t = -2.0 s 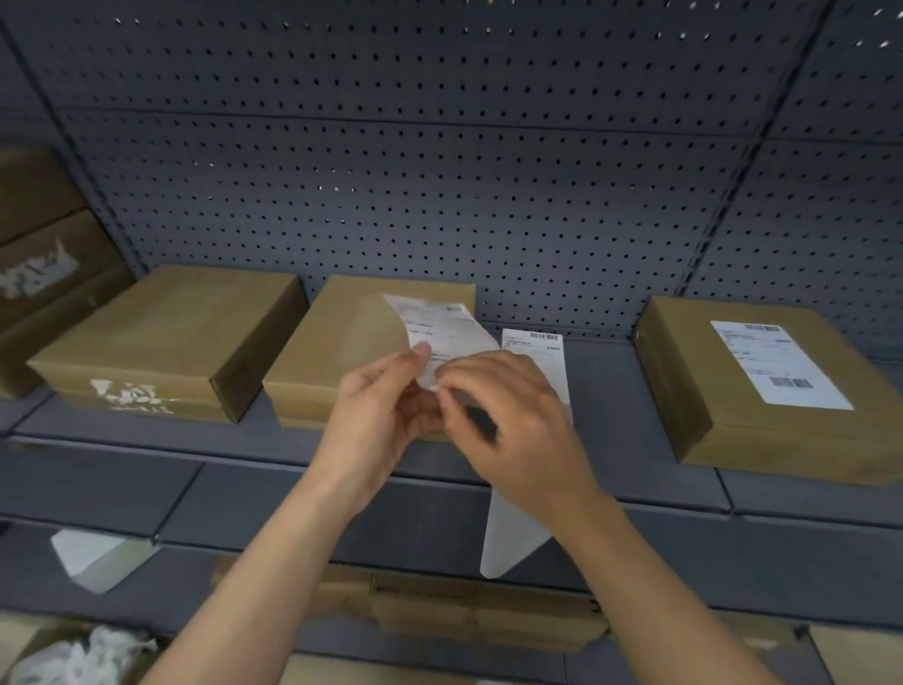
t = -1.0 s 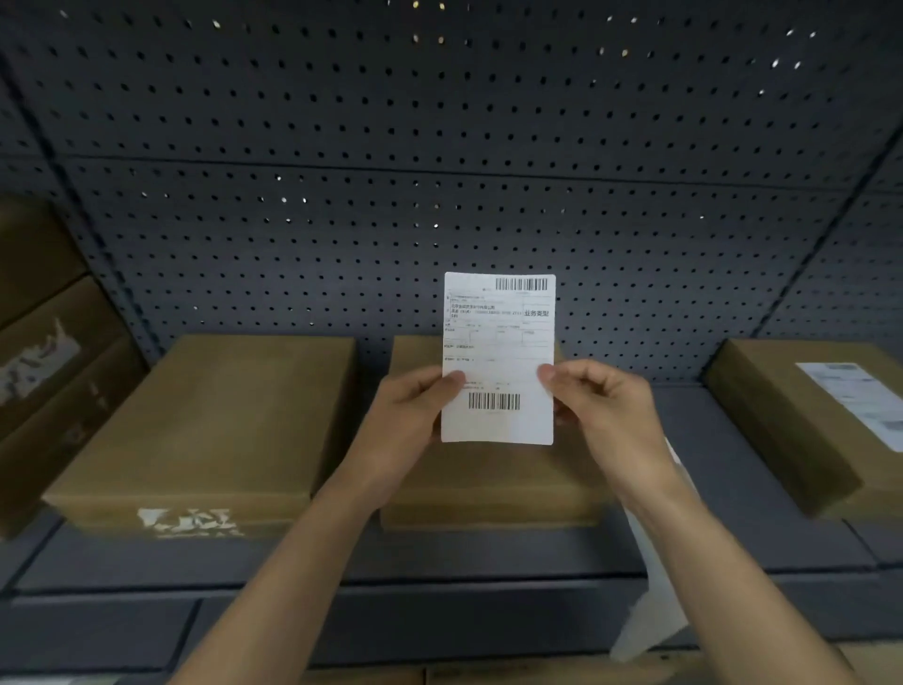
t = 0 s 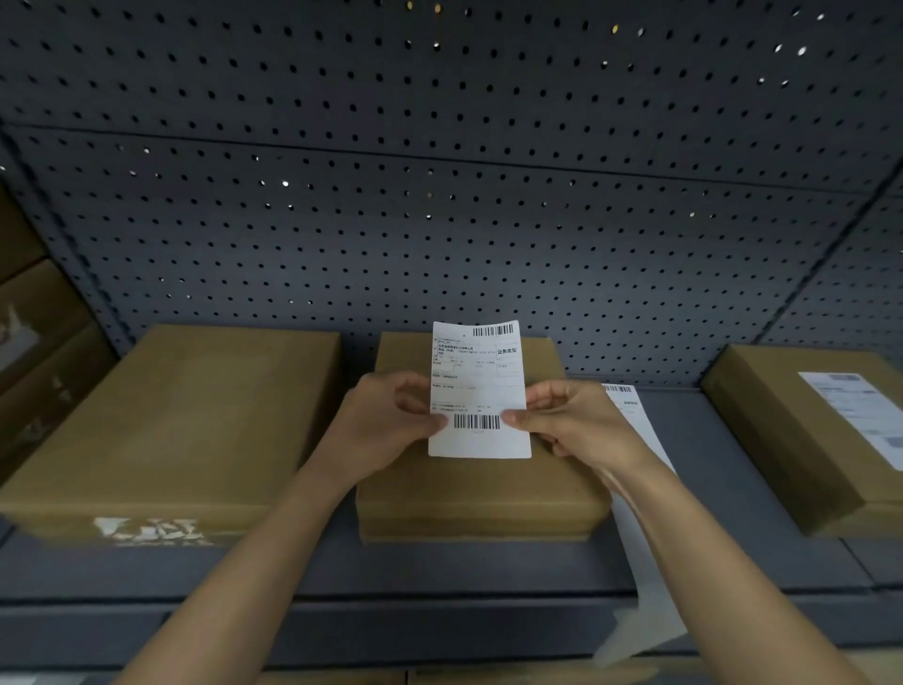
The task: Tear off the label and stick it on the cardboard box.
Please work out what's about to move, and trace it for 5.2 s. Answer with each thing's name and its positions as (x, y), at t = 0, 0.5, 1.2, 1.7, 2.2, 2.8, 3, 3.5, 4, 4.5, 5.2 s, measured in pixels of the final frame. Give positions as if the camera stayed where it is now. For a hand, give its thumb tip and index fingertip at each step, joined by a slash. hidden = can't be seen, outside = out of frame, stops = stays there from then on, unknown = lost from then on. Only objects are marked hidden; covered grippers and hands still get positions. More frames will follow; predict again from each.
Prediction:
white barcode shipping label: (478, 390) (481, 396) (481, 398) (481, 398) (479, 408) (476, 411) (475, 411) (470, 406) stops
left hand: (449, 420)/(442, 388) (457, 447)/(444, 386) (456, 452)/(443, 382) (451, 444)/(436, 383) (447, 427)/(413, 374) (440, 361)/(399, 338) (438, 355)/(401, 337) (415, 384)/(369, 347) (409, 385)/(397, 375) stops
right hand: (502, 417)/(511, 409) (508, 437)/(516, 416) (505, 452)/(514, 422) (503, 447)/(511, 411) (502, 426)/(529, 380) (502, 360)/(526, 358) (503, 351)/(526, 356) (488, 441)/(476, 398) (472, 438)/(459, 374) (466, 455)/(454, 376) (461, 426)/(458, 356)

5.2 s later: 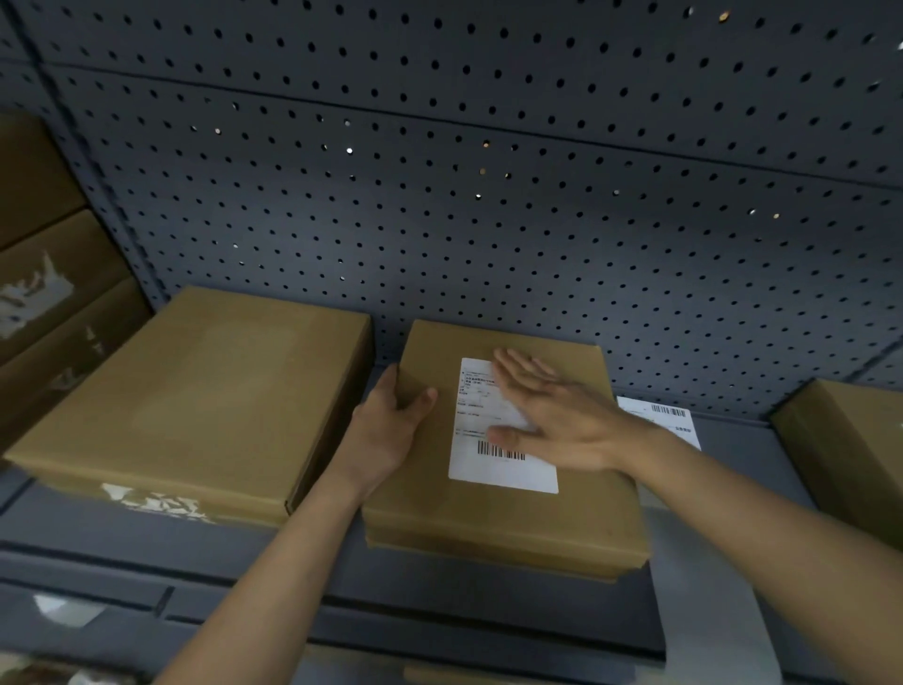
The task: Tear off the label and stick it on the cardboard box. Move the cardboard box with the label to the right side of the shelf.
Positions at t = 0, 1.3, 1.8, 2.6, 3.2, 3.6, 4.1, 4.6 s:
plain brown cardboard box: (505, 451) (505, 451) (505, 451) (505, 451) (505, 451) (499, 449) (502, 451) (557, 499)
white barcode shipping label: (498, 422) (498, 422) (498, 422) (498, 422) (498, 422) (510, 425) (517, 435) (586, 498)
left hand: (436, 382)/(423, 367) (422, 384)/(418, 369) (407, 375)/(407, 358) (412, 380)/(423, 370) (413, 373)/(421, 365) (408, 425)/(409, 399) (403, 466)/(400, 434) (426, 524)/(438, 479)
right hand: (487, 439)/(493, 356) (453, 554)/(439, 411) (448, 417)/(453, 331) (457, 574)/(427, 422) (470, 408)/(491, 340) (608, 473)/(607, 430) (618, 481)/(603, 448) (734, 544)/(712, 501)

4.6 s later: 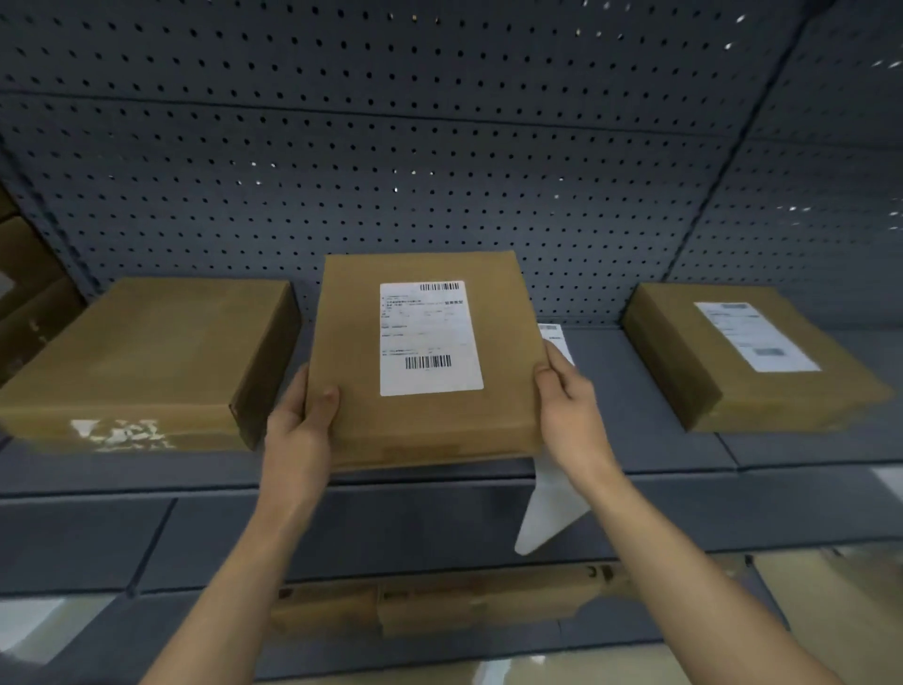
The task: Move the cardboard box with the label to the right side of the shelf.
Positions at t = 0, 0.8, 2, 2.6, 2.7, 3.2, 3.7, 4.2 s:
plain brown cardboard box: (427, 360) (746, 360) (769, 302) (737, 318) (730, 319) (729, 309) stops
white barcode shipping label: (429, 336) (799, 343) (821, 274) (789, 286) (780, 287) (768, 279) stops
left hand: (332, 384)/(340, 358) (670, 375)/(666, 338) (779, 306)/(768, 290) (786, 306)/(761, 299) (780, 306)/(744, 302) (766, 292)/(707, 281) (622, 405)/(574, 394) outside
right hand: (544, 366)/(524, 339) outside outside (897, 306)/(877, 300) (895, 307)/(867, 301) (895, 284)/(869, 263) (699, 366)/(658, 348) (361, 556)/(319, 526)

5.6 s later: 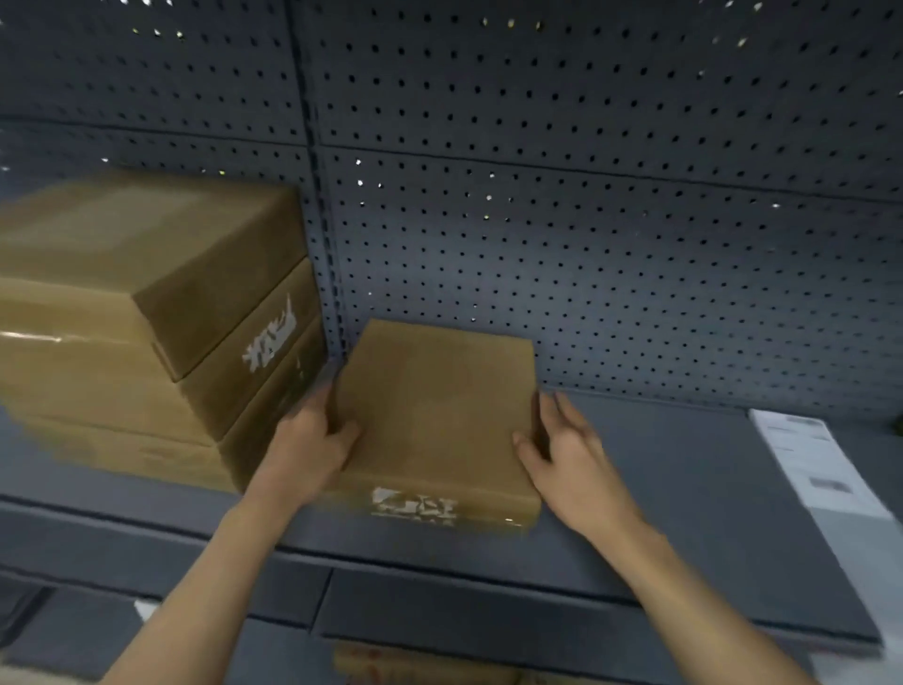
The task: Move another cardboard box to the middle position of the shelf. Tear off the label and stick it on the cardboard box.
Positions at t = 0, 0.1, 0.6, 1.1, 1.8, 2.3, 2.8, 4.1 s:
cardboard box with torn sticker residue: (437, 422) (434, 422) (468, 429) (610, 442) (688, 462) stops
white barcode shipping label: (815, 459) (815, 459) (815, 459) (815, 459) (815, 459) (815, 459) (815, 459) (856, 425)
long label strip with backing paper: (861, 544) (861, 544) (861, 544) (861, 544) (861, 544) (861, 544) (884, 578) outside
left hand: (356, 412)/(345, 372) (358, 412)/(347, 379) (395, 414)/(383, 394) (543, 429)/(521, 404) (623, 452)/(598, 433) (639, 451)/(611, 393) (837, 469)/(851, 460) outside
right hand: (514, 430)/(535, 392) (519, 436)/(531, 422) (566, 446)/(573, 424) (721, 458)/(720, 429) (792, 477)/(789, 446) (839, 481)/(817, 494) outside outside

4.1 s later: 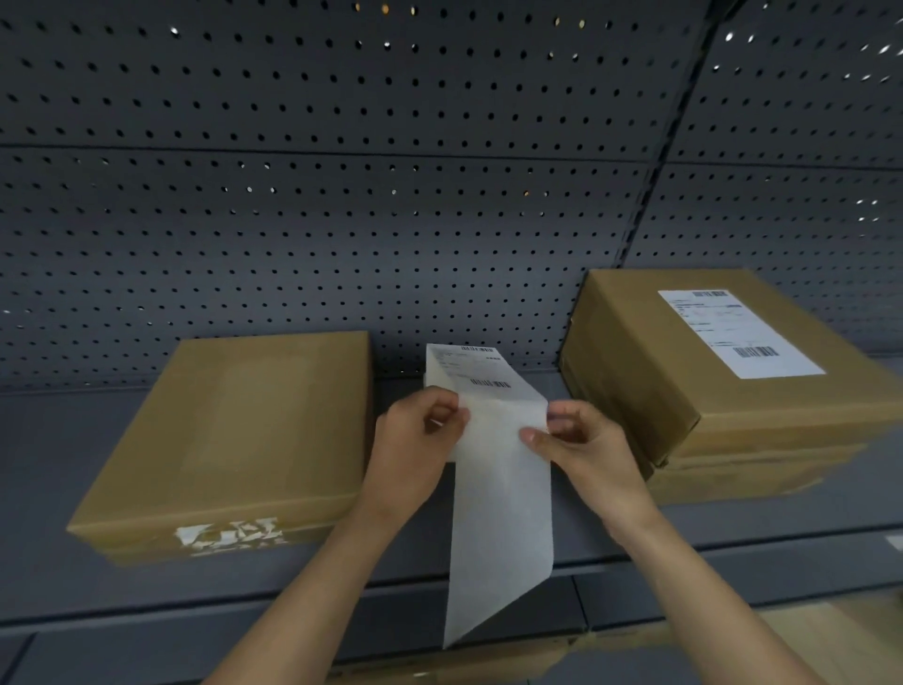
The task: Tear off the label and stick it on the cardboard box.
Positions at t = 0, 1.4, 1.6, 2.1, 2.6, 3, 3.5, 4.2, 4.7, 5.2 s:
white barcode shipping label: (477, 371) (483, 366) (508, 365) (519, 325) (546, 269) (482, 297) (303, 383) (193, 382) (230, 382) (222, 374)
long label strip with backing paper: (499, 480) (506, 488) (504, 485) (489, 480) (485, 513) (477, 535) (256, 447) stops
left hand: (461, 412)/(463, 412) (472, 430)/(474, 439) (462, 437)/(462, 453) (442, 472)/(443, 479) (437, 527)/(430, 533) (426, 588)/(428, 558) (223, 367)/(285, 390) (145, 392)/(163, 377) (158, 389)/(177, 373) (154, 391)/(175, 374)
right hand: (524, 432)/(537, 415) (519, 377)/(509, 377) (535, 339)/(523, 340) (564, 264)/(550, 275) (628, 230)/(610, 228) (546, 255)/(532, 253) (337, 364)/(329, 362) (74, 519)/(110, 419) (249, 390)/(251, 393) (254, 372)/(250, 378)

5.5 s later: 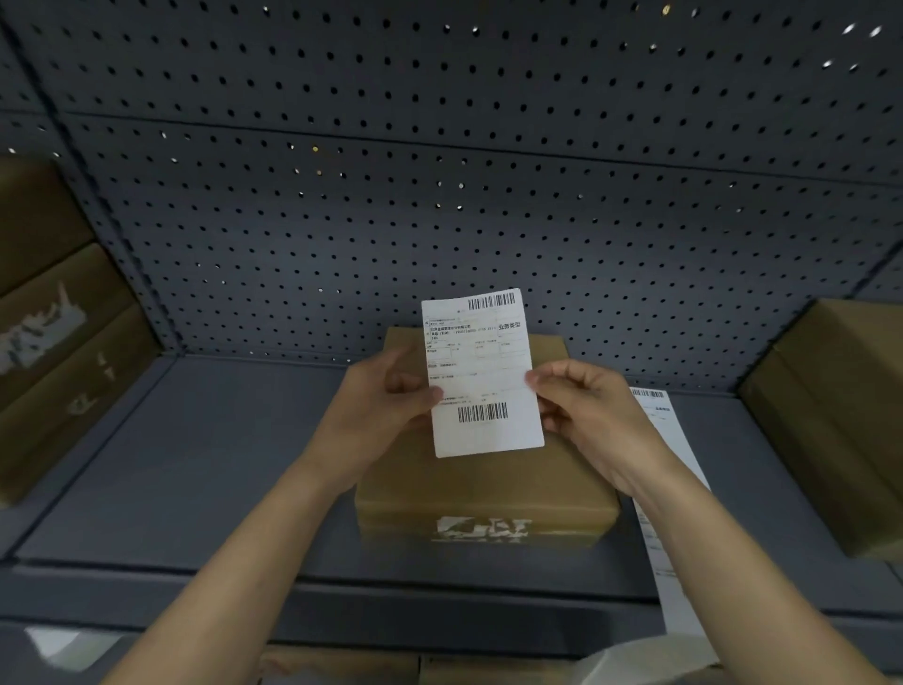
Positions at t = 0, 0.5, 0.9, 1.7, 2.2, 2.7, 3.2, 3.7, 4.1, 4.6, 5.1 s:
white barcode shipping label: (481, 373) (485, 387) (484, 389) (482, 392) (481, 403) stops
left hand: (442, 393)/(429, 338) (452, 418)/(424, 329) (455, 442)/(444, 337) (452, 446)/(442, 343) (452, 433)/(409, 356) (450, 360)/(401, 326) (414, 354)/(393, 332) (408, 379)/(395, 359) (407, 379)/(396, 358) stops
right hand: (526, 379)/(523, 382) (517, 424)/(527, 402) (518, 433)/(526, 407) (505, 450)/(520, 405) (508, 435)/(539, 362) (506, 354)/(529, 349) (517, 344)/(521, 331) (494, 442)/(465, 406) (487, 382)/(472, 347) (491, 452)/(458, 426) (477, 390)/(456, 358)

